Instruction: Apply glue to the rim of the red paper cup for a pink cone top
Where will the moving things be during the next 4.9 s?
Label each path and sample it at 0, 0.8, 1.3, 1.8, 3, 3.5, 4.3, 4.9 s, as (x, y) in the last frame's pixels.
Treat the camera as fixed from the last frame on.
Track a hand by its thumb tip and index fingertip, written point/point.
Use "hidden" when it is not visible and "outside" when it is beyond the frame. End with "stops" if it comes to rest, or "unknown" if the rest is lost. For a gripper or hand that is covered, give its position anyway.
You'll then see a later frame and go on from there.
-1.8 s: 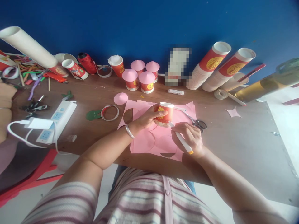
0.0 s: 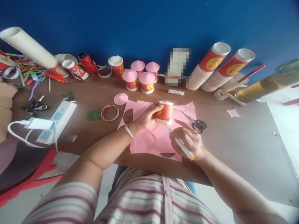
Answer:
red paper cup with gold emblem: (164, 113) (163, 114) (163, 115) (164, 114) (161, 113) (162, 113) (165, 117) (169, 122)
white marker with orange ends: (181, 145) (180, 145) (180, 142) (179, 143) (182, 144) (182, 145) (194, 129) (209, 111)
left hand: (163, 105)/(168, 108) (167, 110)/(167, 110) (167, 111)/(169, 110) (165, 108)/(170, 107) (159, 107)/(168, 104) (160, 107)/(169, 104) (171, 124)/(172, 105) (164, 105)/(163, 102)
right hand: (173, 135)/(168, 136) (171, 136)/(168, 138) (172, 133)/(169, 134) (170, 135)/(168, 136) (173, 135)/(170, 135) (172, 137)/(169, 137) (184, 128)/(181, 116) (200, 106)/(194, 107)

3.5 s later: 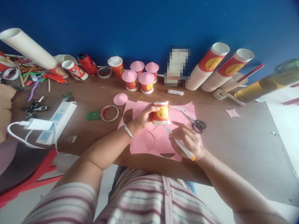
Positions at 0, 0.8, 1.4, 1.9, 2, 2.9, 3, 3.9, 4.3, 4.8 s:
red paper cup with gold emblem: (161, 113) (164, 117) (168, 122) stops
white marker with orange ends: (181, 145) (189, 128) (196, 109) (190, 109) (187, 110) (182, 109) (180, 107) (175, 103) stops
white marker with green ends: (177, 109) (177, 109) (177, 109) (177, 109) hidden hidden hidden hidden hidden (190, 106)
left hand: (159, 107)/(168, 104) (171, 124)/(171, 105) (164, 105)/(162, 102) (161, 107)/(159, 109) (161, 106)/(160, 107) (169, 107)/(168, 108) (169, 103)/(168, 103) (164, 103)/(167, 102) (163, 102)/(164, 104) (172, 105)/(171, 103)
right hand: (172, 137)/(168, 137) (183, 128)/(180, 116) (199, 106)/(193, 107) (193, 108)/(189, 110) (192, 109)/(188, 110) (189, 110)/(182, 110) (188, 109)/(184, 106) (182, 110)/(178, 109) (183, 110)/(179, 109) (185, 112)/(182, 105)

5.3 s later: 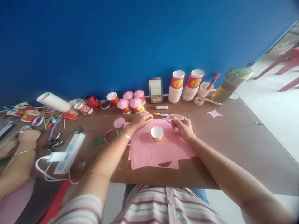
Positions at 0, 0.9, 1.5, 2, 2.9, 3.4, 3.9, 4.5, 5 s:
red paper cup with gold emblem: (157, 134) (156, 127) (151, 126) stops
white marker with green ends: (177, 118) (179, 119) (172, 142) (166, 150) (170, 146) stops
left hand: (152, 119)/(152, 120) (153, 123)/(159, 121) (151, 120)/(155, 121) (154, 122)/(155, 123) (153, 123)/(158, 121) (155, 124)/(157, 122) stops
right hand: (174, 117)/(170, 119) (178, 117)/(173, 118) (163, 139)/(162, 139) (160, 148)/(155, 147) (162, 142)/(158, 141) stops

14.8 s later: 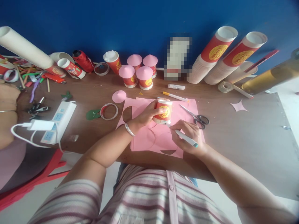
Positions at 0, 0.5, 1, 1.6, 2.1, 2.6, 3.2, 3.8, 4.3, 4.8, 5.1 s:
left hand: (166, 109)/(169, 105) (166, 108)/(169, 104) (166, 108)/(169, 105) (163, 104)/(166, 103) (163, 104)/(168, 99) (168, 107)/(168, 106) stops
right hand: (175, 129)/(172, 132) (175, 129)/(172, 131) (174, 130)/(171, 131) (173, 131)/(171, 132) (172, 134)/(169, 136) (174, 130)/(171, 131) (174, 129)/(171, 130) (173, 131)/(169, 132) (174, 130)/(171, 130) (174, 127)/(171, 129) (176, 126)/(173, 129)

